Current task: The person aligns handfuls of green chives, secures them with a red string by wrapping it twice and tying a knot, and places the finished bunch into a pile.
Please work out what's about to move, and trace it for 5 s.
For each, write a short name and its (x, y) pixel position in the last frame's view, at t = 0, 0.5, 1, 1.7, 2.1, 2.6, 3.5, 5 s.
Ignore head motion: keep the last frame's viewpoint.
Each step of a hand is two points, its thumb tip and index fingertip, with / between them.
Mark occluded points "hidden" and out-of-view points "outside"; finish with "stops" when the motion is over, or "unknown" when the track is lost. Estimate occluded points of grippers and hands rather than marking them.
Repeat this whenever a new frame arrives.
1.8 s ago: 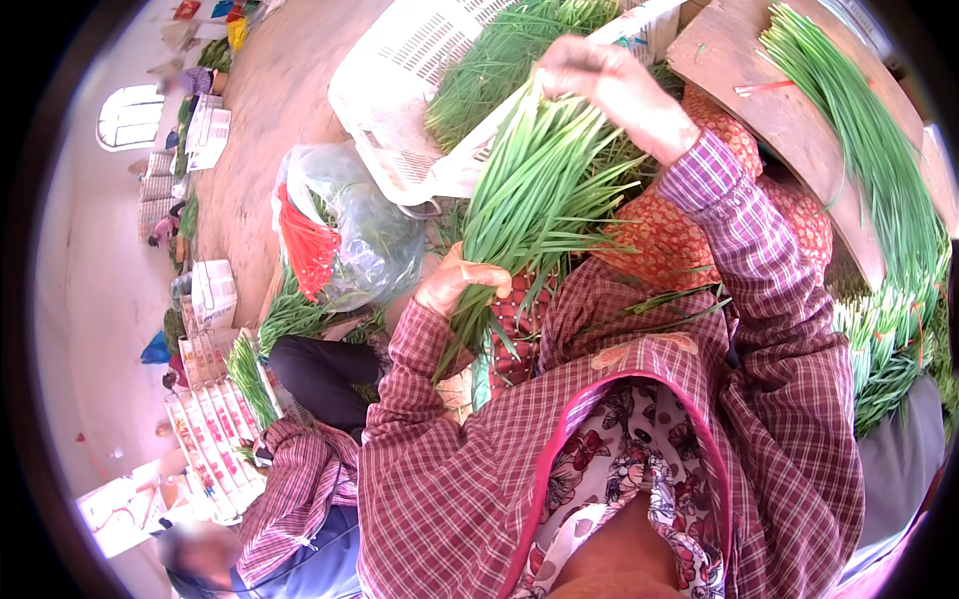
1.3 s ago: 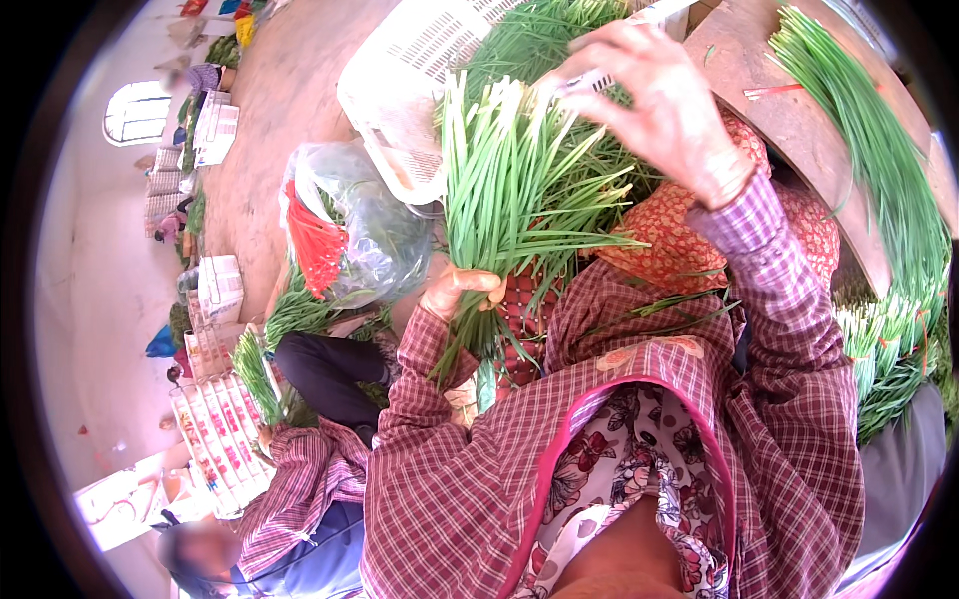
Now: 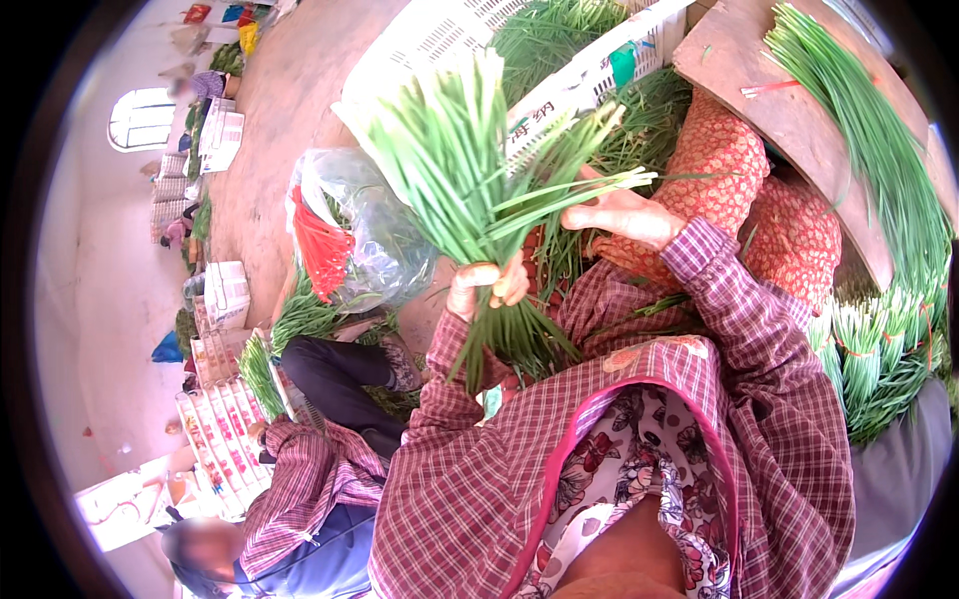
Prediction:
bunch of green chives: (457, 183) (525, 195) (538, 196) (500, 198) (502, 199) (482, 198) (490, 156) (595, 240)
left hand: (495, 267)/(503, 279) (551, 287)/(558, 241) (564, 292)/(584, 229) (534, 287)/(550, 223) (531, 289)/(554, 228) (515, 278)/(530, 216) (534, 228)/(555, 171) (561, 149)/(594, 128)
right hand: (559, 230)/(539, 166) (531, 162)/(534, 129) (607, 43)/(580, 65) (582, 114)/(579, 107) (624, 51)/(618, 53) (564, 103)/(555, 79) (571, 107)/(548, 82) (595, 128)/(594, 108)

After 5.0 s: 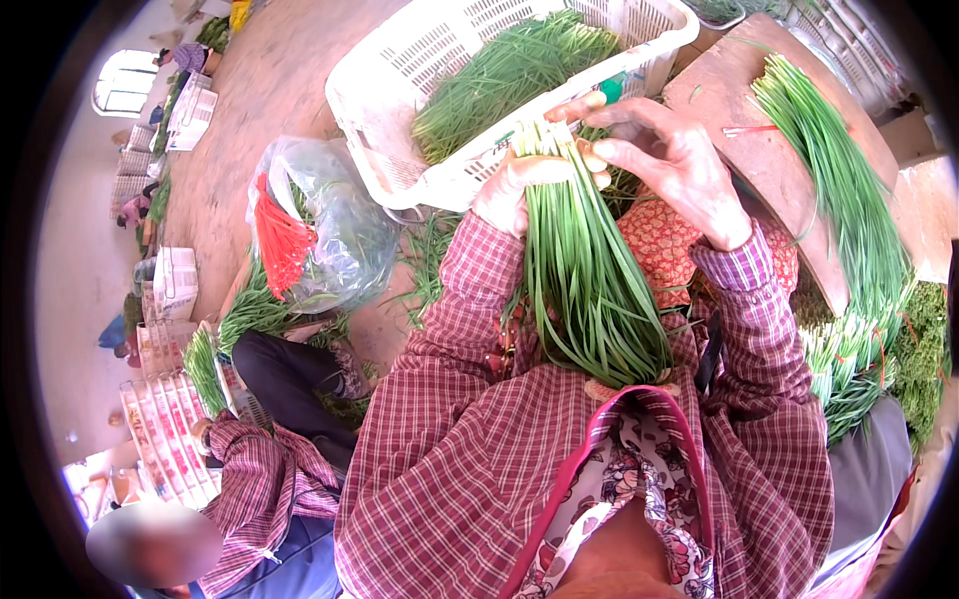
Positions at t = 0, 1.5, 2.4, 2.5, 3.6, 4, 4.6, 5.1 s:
bunch of green chives: (581, 255) (568, 255) (399, 129) (398, 129) (441, 104) (585, 118) (631, 210) (613, 204)
left hand: (561, 164)/(593, 149) (519, 157)/(536, 93) (240, 77)/(228, 64) (241, 76)/(229, 63) (275, 43)/(262, 30) (717, 206)/(741, 197) (703, 341)/(705, 335) (723, 346)/(743, 336)
right hand: (600, 149)/(599, 130) (532, 191)/(527, 199) (527, 123)/(539, 113) (523, 123)/(536, 113) (581, 121)/(588, 126) (728, 178)/(731, 163) (709, 220)/(706, 212) (651, 209)/(662, 200)

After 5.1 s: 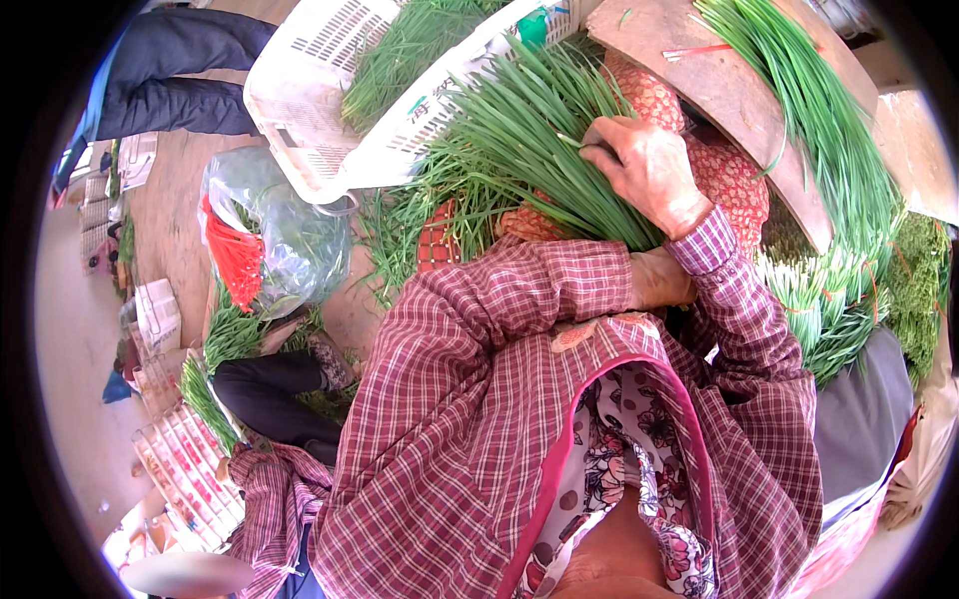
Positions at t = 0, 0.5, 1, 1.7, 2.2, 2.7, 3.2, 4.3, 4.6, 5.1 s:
bunch of green chives: (554, 150) (578, 152) (575, 157) (555, 176) (559, 183) (555, 190) (557, 191) (555, 180) (556, 179) (525, 179)
left hand: (697, 286)/(718, 273) (686, 292)/(684, 285) (690, 286)/(690, 283) (688, 283)/(688, 279) (675, 299)/(674, 291) (666, 296)/(663, 291) (664, 293)/(664, 292) (669, 294)/(665, 288) (672, 292)/(670, 289) (679, 309)/(701, 303)
right hand: (588, 152)/(599, 141) (568, 112)/(545, 107) (479, 92)/(473, 73) (432, 87)/(419, 62) (545, 138)/(531, 139) (563, 167)/(551, 145) (568, 172)/(562, 158) (573, 187)/(572, 171) (537, 139)/(543, 131) (514, 146)/(519, 135)

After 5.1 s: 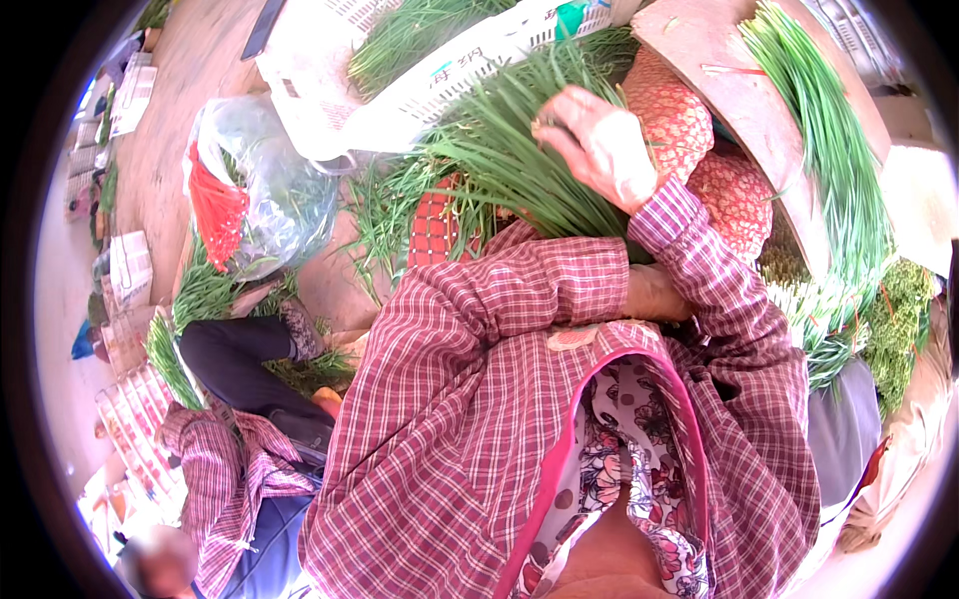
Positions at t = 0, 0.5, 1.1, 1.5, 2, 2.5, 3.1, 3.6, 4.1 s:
bunch of green chives: (539, 162) (571, 162) (573, 161) (573, 161) (575, 161) (575, 163) (573, 163) (573, 163) (477, 97)
left hand: (675, 315)/(696, 313) (672, 306)/(667, 294) (675, 307)/(672, 296) (674, 306)/(669, 297) (672, 309)/(670, 299) (673, 315)/(673, 301) (677, 315)/(676, 303) (674, 313)/(675, 301) (350, 17)/outside
right hand: (548, 126)/(555, 117) (616, 91)/(637, 90) (642, 63)/(651, 51) (638, 139)/(663, 131) (654, 87)/(666, 88) (650, 134)/(663, 136) (635, 128)/(626, 119) (655, 127)/(660, 115) (675, 83)/(677, 91)

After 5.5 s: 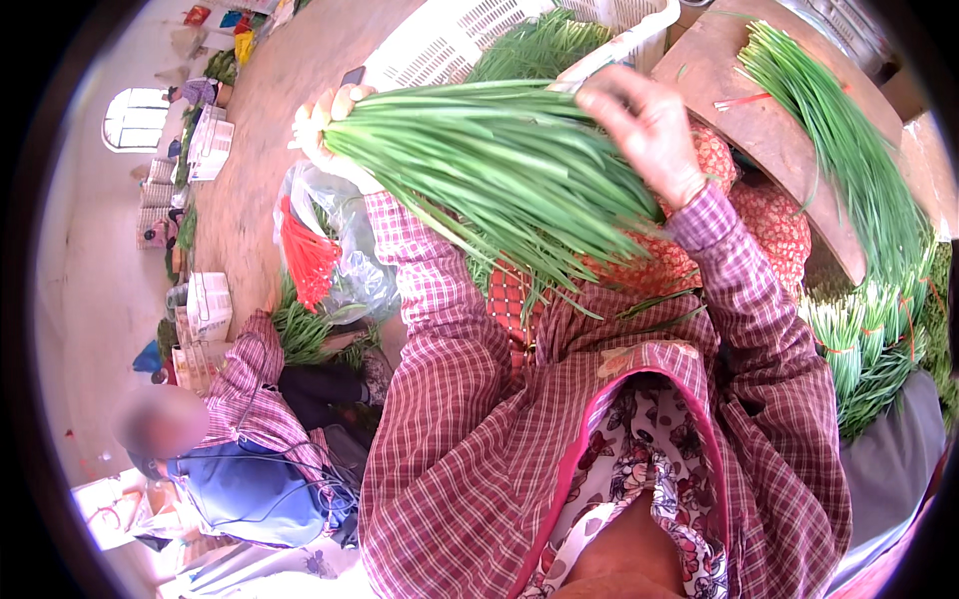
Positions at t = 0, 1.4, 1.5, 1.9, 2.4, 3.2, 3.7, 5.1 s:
bunch of green chives: (479, 162) (463, 142) (466, 155) (471, 173) (526, 141) (867, 80) (840, 153) (834, 128)
left hand: (303, 122)/(307, 133) (276, 165)/(279, 162) (268, 184)/(276, 170) (278, 211)/(274, 192) (410, 100)/(395, 76) unknown
right hand: (595, 95)/(592, 88) (667, 91)/(658, 58) (654, 78)/(638, 59) (597, 112)/(587, 102) (569, 148)/(580, 17) unknown

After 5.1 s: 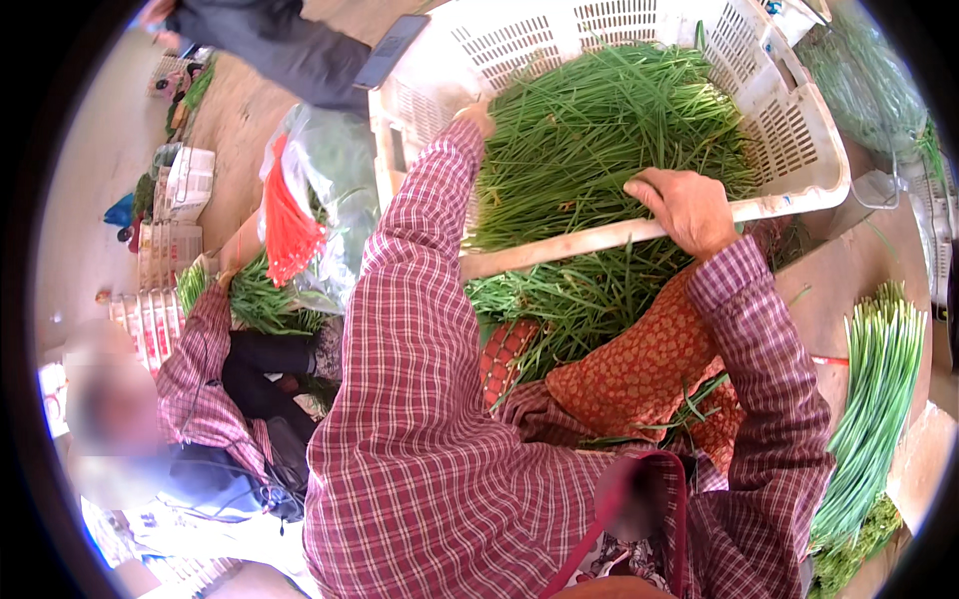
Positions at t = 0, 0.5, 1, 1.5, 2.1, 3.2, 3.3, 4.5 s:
white plastic basket: (607, 135) (603, 144) (600, 139) (612, 136) (665, 238) stops
handful of loose green chives: hidden hidden (558, 111) (555, 85) (628, 94) (672, 294) (670, 292) (498, 192)
left hand: (482, 127)/(479, 104) (478, 156)/(479, 109) (480, 151)/(475, 138) (464, 89)/(461, 78) (564, 32)/outside (609, 380)/(638, 327) (608, 374)/(635, 320) (475, 258)/(482, 224)
right hand: (625, 187)/(640, 187) (633, 202)/(648, 190) (633, 195)/(649, 188) (629, 189)/(645, 169) (553, 85)/outside (881, 319)/(749, 149) (868, 321)/(747, 153) (745, 402)/(753, 332)

